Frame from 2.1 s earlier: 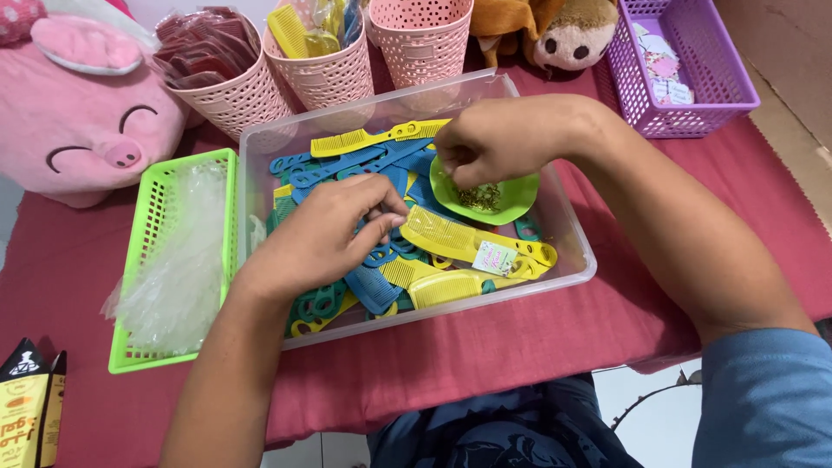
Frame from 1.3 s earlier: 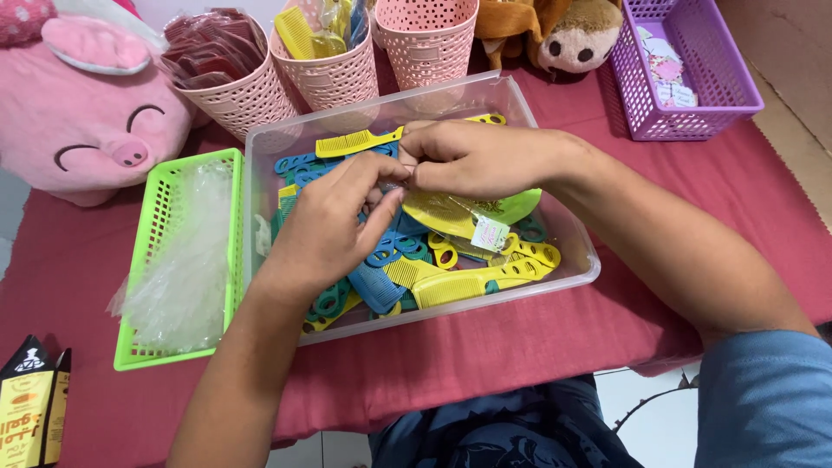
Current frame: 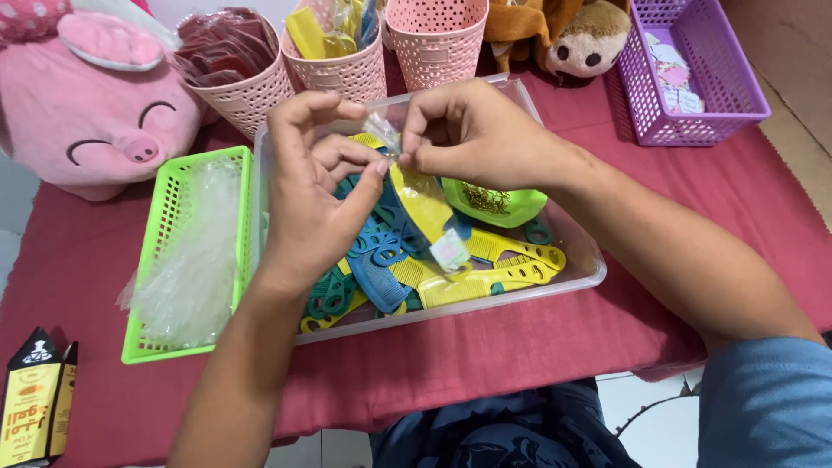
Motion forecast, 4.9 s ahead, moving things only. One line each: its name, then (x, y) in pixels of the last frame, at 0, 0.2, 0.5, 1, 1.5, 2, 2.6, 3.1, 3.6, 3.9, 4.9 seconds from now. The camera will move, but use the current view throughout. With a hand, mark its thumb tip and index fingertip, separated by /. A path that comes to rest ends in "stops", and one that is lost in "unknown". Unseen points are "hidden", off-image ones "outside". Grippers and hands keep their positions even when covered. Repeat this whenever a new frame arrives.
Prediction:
yellow comb in clear plastic bag with label: (426, 212) (414, 203) (414, 213) (410, 220) (414, 215) (412, 217) (423, 222) (422, 187) (421, 179) (423, 168) (458, 178)
left hand: (384, 164)/(337, 107) (378, 152)/(368, 142) (381, 152)/(385, 141) (376, 149)/(381, 148) (375, 143)/(386, 147) (390, 154)/(383, 144) (387, 158)/(382, 146) (371, 139)/(360, 133) (376, 140)/(359, 120) (370, 144)/(369, 131) (393, 162)/(389, 157)
right hand: (401, 160)/(406, 158) (400, 151)/(406, 149) (401, 159)/(401, 151) (394, 159)/(393, 154) (401, 150)/(403, 141) (401, 160)/(406, 155) (396, 165)/(400, 159) (383, 167)/(386, 140) (386, 175)/(384, 140) (387, 171)/(378, 138) (394, 162)/(408, 158)

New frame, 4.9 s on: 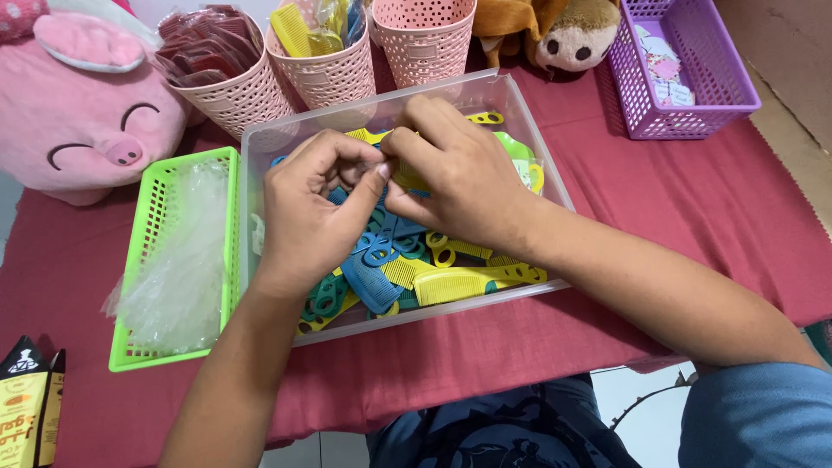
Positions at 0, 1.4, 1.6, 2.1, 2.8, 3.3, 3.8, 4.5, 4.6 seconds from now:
yellow comb in clear plastic bag with label: (449, 179) (460, 206) (465, 209) (463, 217) (459, 205) (446, 202) (453, 196) stops
gold twist tie: hidden (402, 172) (405, 169) (395, 178) (385, 171) (384, 166) (389, 168) stops
right hand: (382, 164)/(397, 160) (396, 179)/(395, 187) (392, 181)/(395, 188) (400, 187)/(394, 193) (388, 186)/(385, 168) (378, 192)/(383, 166) (388, 182)/(383, 168) (402, 164)/(387, 170) (399, 168)/(386, 166)

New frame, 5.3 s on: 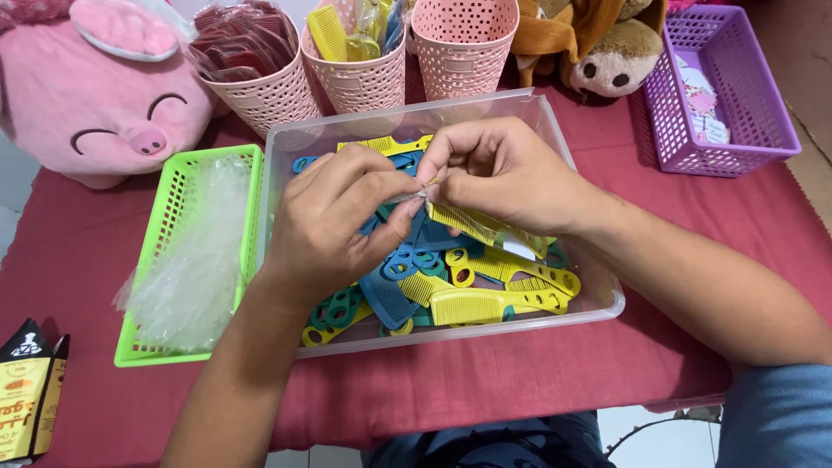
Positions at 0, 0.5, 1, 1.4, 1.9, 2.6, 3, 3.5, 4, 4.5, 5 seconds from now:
yellow comb in clear plastic bag with label: (486, 226) (483, 229) (467, 193) (470, 196) (466, 198) (477, 232) (482, 236) (492, 242) (501, 246) (468, 227) (478, 241)
gold twist tie: (429, 187) (424, 185) (419, 190) (413, 198) (412, 198) (411, 194) (413, 191) hidden hidden hidden hidden
left hand: (417, 193)/(411, 189) (411, 192)/(407, 188) (411, 195)/(397, 188) (406, 207)/(384, 198) (407, 202)/(382, 197) (403, 201)/(389, 191) (405, 200)/(400, 179) (413, 198)/(422, 191) (400, 207)/(422, 201) (399, 185)/(402, 168) (404, 193)/(404, 193)
right hand: (430, 185)/(418, 189) (419, 197)/(420, 185) (411, 199)/(417, 190) (414, 196)/(414, 197) (412, 199)/(408, 196) (418, 202)/(417, 190) (420, 199)/(417, 185) (423, 201)/(419, 192) (427, 203)/(414, 201) (417, 196)/(415, 191) (417, 210)/(421, 207)

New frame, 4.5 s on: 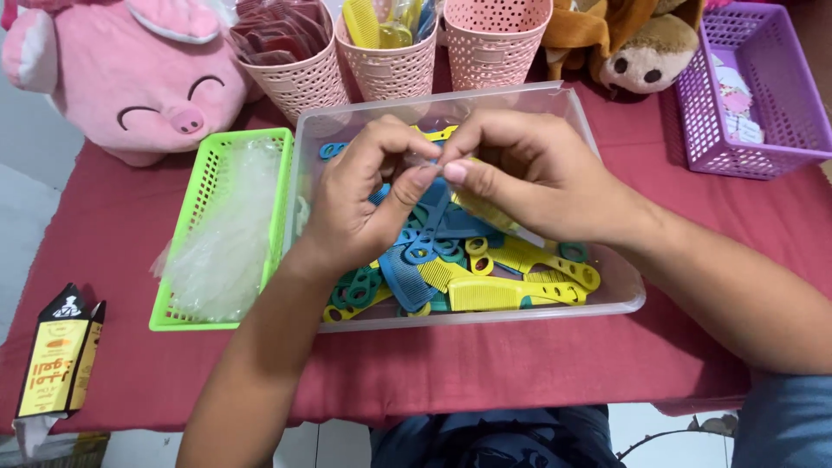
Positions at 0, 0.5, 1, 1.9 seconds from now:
yellow comb in clear plastic bag with label: (494, 212) (503, 226) (500, 230) (477, 205)
left hand: (429, 168)/(432, 151) (434, 175)/(433, 176) (434, 170)/(430, 150) (436, 156)/(421, 138)
right hand: (446, 179)/(444, 175) (444, 194)/(448, 191) (440, 185)/(433, 182) (450, 169)/(447, 162)

